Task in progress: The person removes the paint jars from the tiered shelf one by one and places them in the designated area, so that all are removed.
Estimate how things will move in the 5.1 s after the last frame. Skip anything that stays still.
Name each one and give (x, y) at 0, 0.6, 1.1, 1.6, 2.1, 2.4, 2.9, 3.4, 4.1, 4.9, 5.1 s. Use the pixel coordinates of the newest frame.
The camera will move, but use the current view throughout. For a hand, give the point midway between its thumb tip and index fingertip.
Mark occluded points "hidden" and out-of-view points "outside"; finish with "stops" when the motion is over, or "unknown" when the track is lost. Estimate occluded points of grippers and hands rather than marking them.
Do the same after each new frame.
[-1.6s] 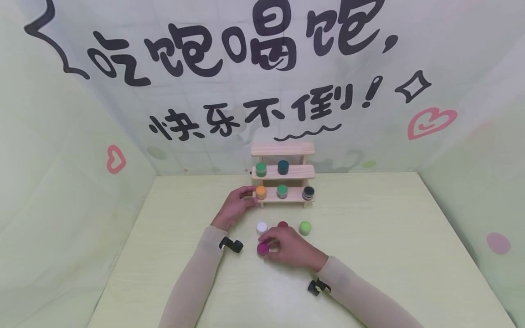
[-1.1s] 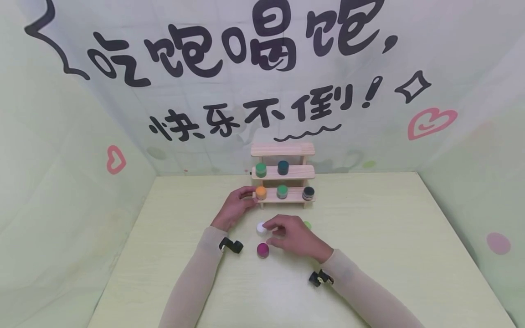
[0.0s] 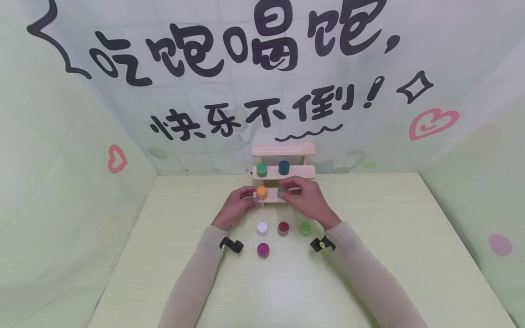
dark teal paint jar: (284, 168) (284, 168) (283, 167) (283, 168) (286, 170) (286, 172) (286, 180) (287, 191) (289, 207) (289, 228) (288, 237)
right hand: (281, 191) (289, 171) (288, 165) (284, 165) (286, 169) (287, 171) (287, 180) (288, 191) (289, 207) (289, 230) (288, 239)

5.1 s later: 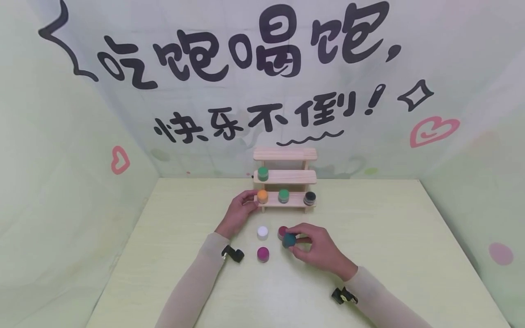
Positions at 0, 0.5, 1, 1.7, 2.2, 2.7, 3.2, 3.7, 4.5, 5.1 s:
dark teal paint jar: (289, 241) (286, 251) stops
right hand: (289, 243) (287, 254) (287, 258) (286, 252) (282, 229) (280, 208) (277, 194) (272, 181) (264, 171) (263, 175)

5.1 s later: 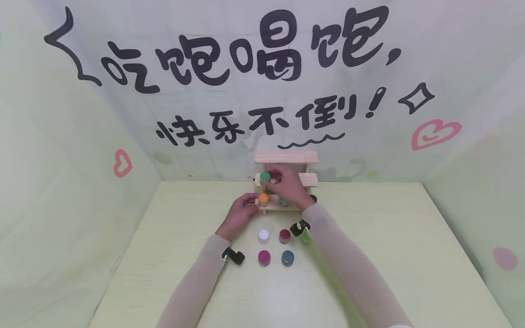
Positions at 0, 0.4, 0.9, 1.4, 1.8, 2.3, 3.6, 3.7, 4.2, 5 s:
green paint jar: (265, 178) (271, 181) (277, 186) (284, 192) (290, 199) (296, 209) (306, 238) (307, 240) (309, 251) (311, 258)
right hand: (264, 177) (270, 180) (276, 185) (283, 191) (290, 198) (295, 209) (305, 241) (306, 242) (310, 253) (313, 261)

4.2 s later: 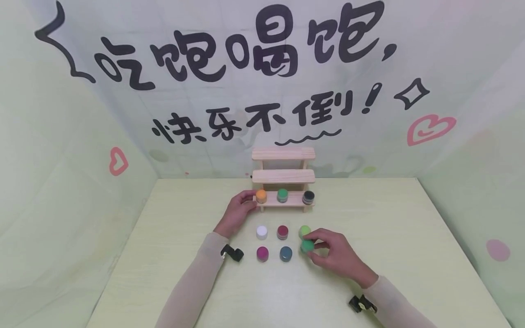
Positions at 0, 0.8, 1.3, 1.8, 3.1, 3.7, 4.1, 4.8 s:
right hand: (307, 249) (310, 257) (313, 249) (312, 226) (311, 194) (309, 197) (311, 197) (303, 200)

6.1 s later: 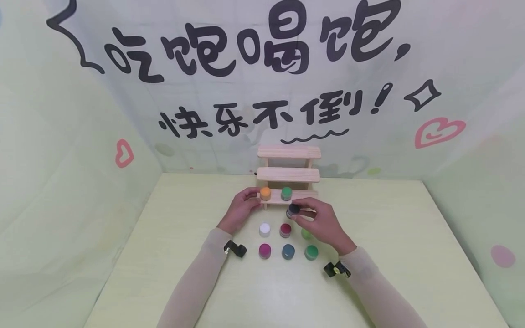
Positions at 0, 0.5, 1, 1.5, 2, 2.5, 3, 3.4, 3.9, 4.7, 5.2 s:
black paint jar: (293, 211) (288, 220) (284, 231) (279, 245) (272, 261) (267, 272) stops
right hand: (294, 212) (289, 222) (282, 235) (278, 248) (271, 264) (267, 276) (266, 277) (267, 274) (272, 259) (284, 226) (291, 203)

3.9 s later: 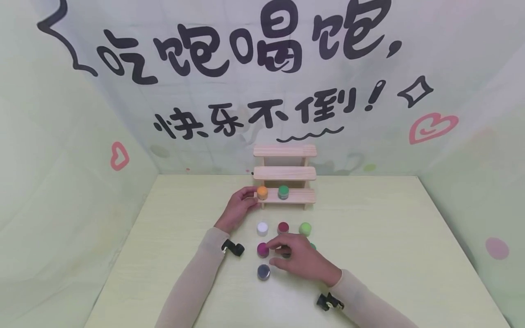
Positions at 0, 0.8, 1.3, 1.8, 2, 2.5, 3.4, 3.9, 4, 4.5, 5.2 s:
green paint jar: (283, 192) (283, 192) (283, 192) (283, 192) (283, 192) (284, 192) (286, 196) (287, 203) (287, 205) (286, 213) (288, 230)
right hand: (269, 258) (281, 224) (288, 201) (288, 191) (286, 191) (284, 191) (286, 197) (286, 204) (287, 206) (286, 213) (287, 233)

